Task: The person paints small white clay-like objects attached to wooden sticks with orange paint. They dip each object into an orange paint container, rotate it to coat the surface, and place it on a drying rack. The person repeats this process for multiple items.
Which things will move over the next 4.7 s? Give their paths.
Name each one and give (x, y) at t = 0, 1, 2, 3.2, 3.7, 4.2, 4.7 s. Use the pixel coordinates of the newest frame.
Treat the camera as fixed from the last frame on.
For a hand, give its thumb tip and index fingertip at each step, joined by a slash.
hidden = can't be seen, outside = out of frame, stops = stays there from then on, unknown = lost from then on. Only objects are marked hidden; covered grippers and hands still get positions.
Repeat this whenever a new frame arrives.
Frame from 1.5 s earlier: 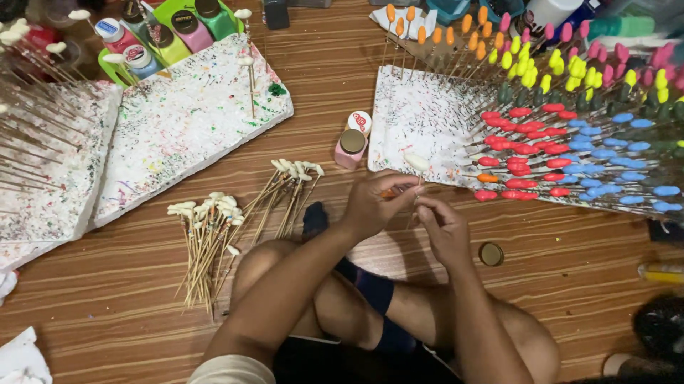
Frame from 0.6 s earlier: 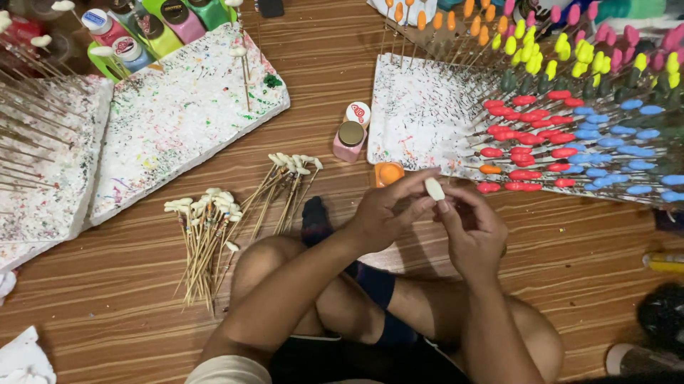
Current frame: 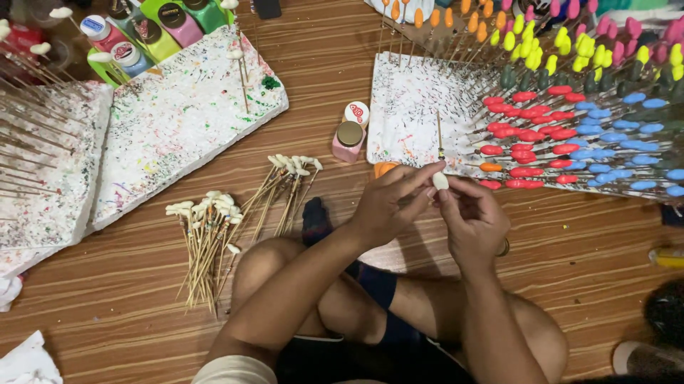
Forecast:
clay piece on a wooden stick: (440, 179) (438, 180) (437, 179) (438, 183) (436, 185) (405, 172) (429, 173)
left hand: (430, 192)/(439, 165) (427, 191)/(434, 166) (428, 192)/(434, 165) (432, 199)/(439, 165) (432, 201)/(439, 171) (403, 169)/(409, 152) (395, 153)/(392, 141)
right hand: (445, 195)/(453, 183) (441, 191)/(452, 187) (438, 189)/(448, 183) (445, 193)/(449, 184) (443, 196)/(448, 187) (405, 205)/(421, 171) (462, 195)/(454, 183)

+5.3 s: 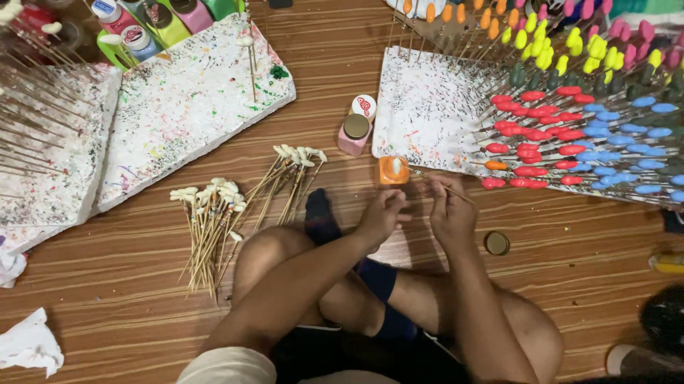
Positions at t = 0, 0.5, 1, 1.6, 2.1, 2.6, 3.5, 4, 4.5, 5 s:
clay piece on a wooden stick: (411, 174) (405, 177) (407, 178) (414, 188) (405, 184) (401, 177) stops
orange paint jar: (393, 171) (393, 171) (393, 171) (393, 171) (393, 171) (394, 181) (402, 182) stops
left hand: (402, 195)/(398, 192) (410, 197)/(409, 197) (409, 196)/(411, 198) (408, 185)/(411, 186) (414, 187)/(417, 186) (388, 189)/(375, 179) (388, 190)/(386, 163) stops
right hand: (438, 183)/(431, 178) (423, 185)/(415, 183) (421, 187)/(413, 181) (445, 206)/(438, 196) (414, 204)/(413, 180) stops

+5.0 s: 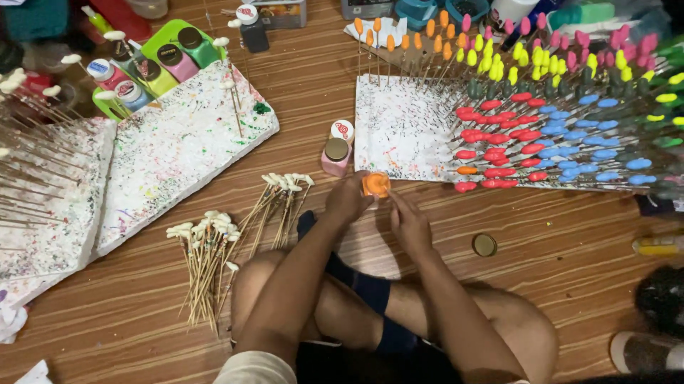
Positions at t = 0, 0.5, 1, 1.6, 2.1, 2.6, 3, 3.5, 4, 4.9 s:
clay piece on a wooden stick: (383, 189) (382, 187) (382, 187) (380, 186) (383, 186) (381, 187) (381, 188) (384, 186) (416, 190) (392, 92)
left hand: (371, 199)/(367, 173) (371, 199)/(368, 176) (370, 197)/(369, 174) (370, 198)/(367, 174) (372, 199)/(356, 171) (361, 206)/(356, 200) (367, 195)/(362, 175) (363, 198)/(354, 188) (394, 202)/(390, 202) (386, 124)/(389, 121)
right hand: (397, 210)/(388, 191) (399, 204)/(393, 188) (396, 209)/(389, 190) (396, 209)/(387, 189) (396, 207)/(390, 187) (394, 207)/(387, 189) (391, 211)/(386, 191) (393, 206)/(393, 192) (406, 197)/(402, 188) (392, 170)/(411, 150)

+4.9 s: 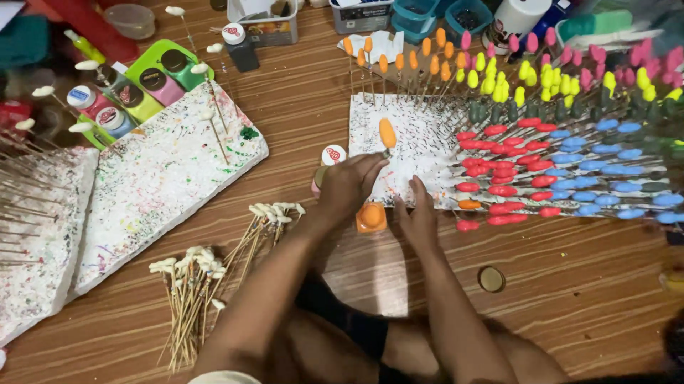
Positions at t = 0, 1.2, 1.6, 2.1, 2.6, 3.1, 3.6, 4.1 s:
clay piece on a wooden stick: (387, 137) (416, 79) (416, 77) (417, 78) (417, 79) (410, 80) stops
bunch of white-tipped sticks: (265, 233) (265, 233) (265, 233) (265, 233) (265, 233) (265, 233) (265, 233) (280, 215)
left hand: (383, 163)/(387, 159) (406, 110)/(410, 107) (406, 109)/(410, 107) (407, 110)/(410, 107) (408, 109)/(411, 106) (366, 154)/(368, 147) (262, 188)/(262, 182) (274, 199)/(273, 190)
right hand: (396, 200)/(415, 177) (390, 198)/(411, 174) (390, 198)/(411, 176) (390, 198)/(411, 174) (391, 198)/(411, 176) (406, 198)/(406, 180) (398, 210)/(398, 197) (401, 218)/(399, 204)

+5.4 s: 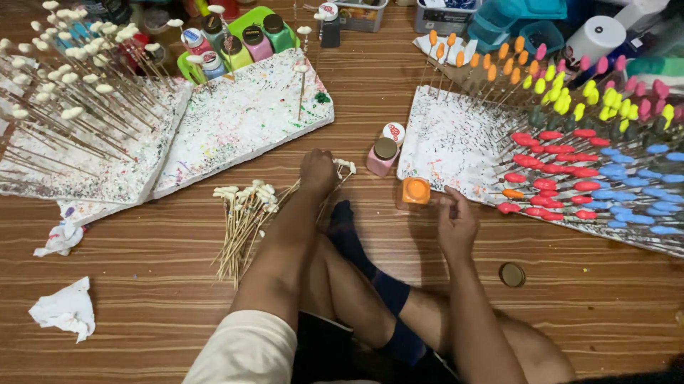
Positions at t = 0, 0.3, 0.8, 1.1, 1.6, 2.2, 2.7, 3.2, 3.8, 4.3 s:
bunch of white-tipped sticks: (338, 176) (342, 172) (344, 154) (356, 144) (467, 201) (460, 212) (431, 199) (431, 198) (394, 177) (396, 182)
small bunch of white-tipped sticks: hidden hidden hidden hidden hidden hidden (475, 211) (475, 214) (494, 223) (492, 220)
left hand: (334, 164)/(329, 161) (338, 160)/(334, 157) (342, 148)/(340, 141) (354, 144)/(351, 133) (455, 215)/(463, 196) (464, 244)/(452, 175) (444, 229)/(413, 168) (426, 218)/(415, 166) (400, 193)/(397, 149) (408, 198)/(408, 155)
right hand: (445, 201)/(446, 188) (444, 201)/(445, 187) (436, 199)/(440, 184) (424, 200)/(434, 180) (435, 229)/(447, 209) (453, 239)/(479, 203) (449, 231)/(461, 216) (458, 228)/(462, 216) (469, 233)/(484, 217) (471, 233)/(484, 218)

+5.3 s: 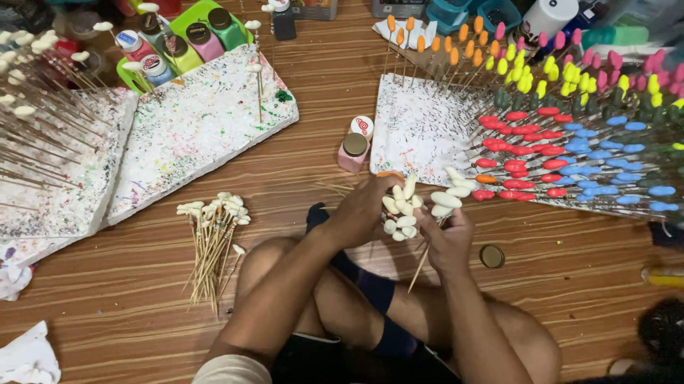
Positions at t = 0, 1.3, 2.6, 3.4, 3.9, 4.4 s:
bunch of white-tipped sticks: (400, 208) (391, 213) (390, 209) (370, 189) (366, 184) (286, 129)
small bunch of white-tipped sticks: (447, 207) (443, 205) (440, 202) (438, 210) (442, 205) (511, 196)
left hand: (400, 232)/(403, 183) (402, 223)/(389, 208) (393, 226)/(395, 195) (383, 209)/(379, 179) (378, 192)/(373, 169) (284, 126)/(281, 112)
right hand: (415, 210)/(427, 199) (419, 206)/(423, 203) (412, 212)/(417, 203) (426, 210)/(426, 204) (446, 208)/(433, 204) (519, 203)/(496, 192)

